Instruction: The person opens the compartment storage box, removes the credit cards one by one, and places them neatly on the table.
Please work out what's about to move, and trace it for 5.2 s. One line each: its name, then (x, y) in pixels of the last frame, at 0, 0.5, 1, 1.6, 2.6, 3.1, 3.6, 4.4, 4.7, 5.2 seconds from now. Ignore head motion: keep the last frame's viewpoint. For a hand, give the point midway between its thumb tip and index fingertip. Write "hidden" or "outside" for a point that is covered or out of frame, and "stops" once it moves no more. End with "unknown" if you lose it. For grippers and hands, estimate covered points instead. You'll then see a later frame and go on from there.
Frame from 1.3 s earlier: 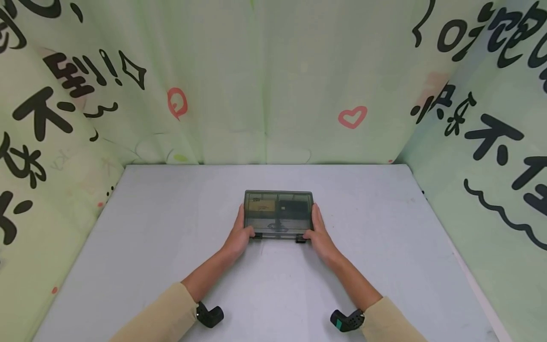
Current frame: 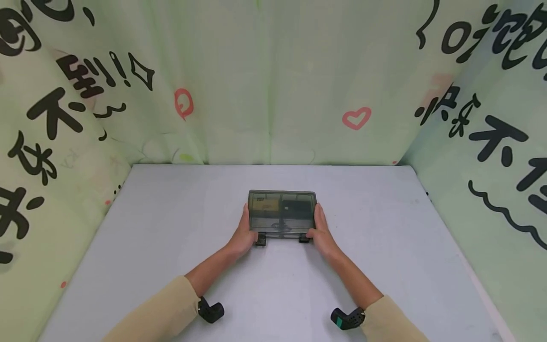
right hand: (321, 216) (320, 217) (320, 216) (320, 218) (326, 198) (322, 185) (317, 188) (317, 196) (314, 202) (311, 203)

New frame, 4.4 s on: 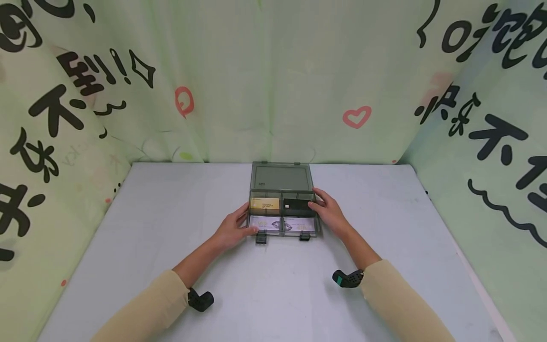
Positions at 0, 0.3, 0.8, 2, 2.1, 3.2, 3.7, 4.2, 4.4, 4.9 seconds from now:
black credit card: (297, 204) (297, 204) (297, 205) (298, 202) (299, 202) (302, 202) (311, 196) (325, 196) (331, 196) (338, 201)
right hand: (317, 194) (314, 200) (312, 201) (310, 200) (311, 200) (315, 201) (324, 194) (338, 194) (343, 195) (354, 197)

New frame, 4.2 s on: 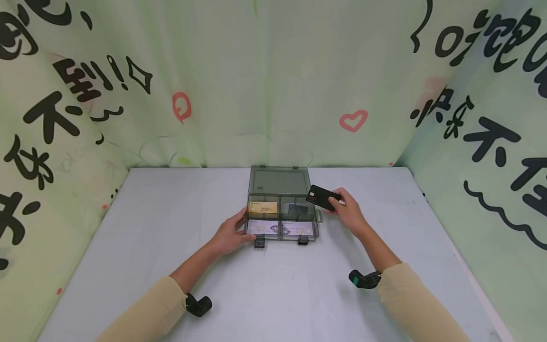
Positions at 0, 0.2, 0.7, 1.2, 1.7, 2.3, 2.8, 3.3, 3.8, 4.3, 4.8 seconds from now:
black credit card: (323, 199) (328, 199) (336, 204) (334, 205) stops
right hand: (336, 197) (341, 197) (351, 200) (349, 200) (344, 203) (342, 203) (341, 205) (341, 205) (341, 204) (338, 203) (328, 207)

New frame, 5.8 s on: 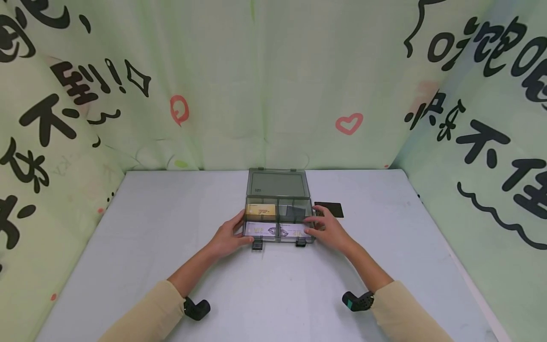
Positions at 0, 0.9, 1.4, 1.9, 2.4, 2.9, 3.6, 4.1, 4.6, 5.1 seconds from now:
lilac patterned credit card: (295, 230) (295, 229) (296, 230) (296, 230) (299, 225) (306, 221) (316, 220) (324, 221) (332, 221) (336, 227)
right hand: (311, 225) (309, 225) (313, 225) (313, 225) (316, 216) (323, 213) (332, 212) (342, 213) (350, 212) (352, 218)

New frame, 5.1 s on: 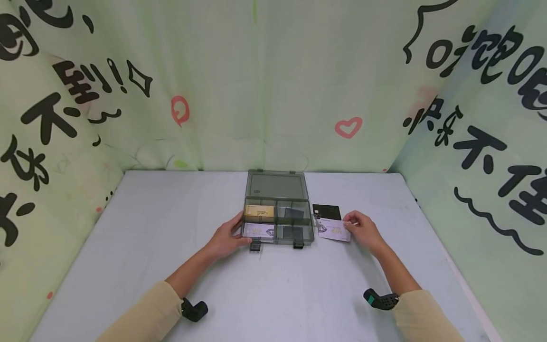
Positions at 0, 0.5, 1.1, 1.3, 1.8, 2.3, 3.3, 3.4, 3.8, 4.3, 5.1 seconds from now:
right hand: (350, 220) (345, 224) (339, 228) (338, 227) (338, 225) (337, 222) (319, 213) (317, 212) (308, 210) (297, 210) (284, 209)

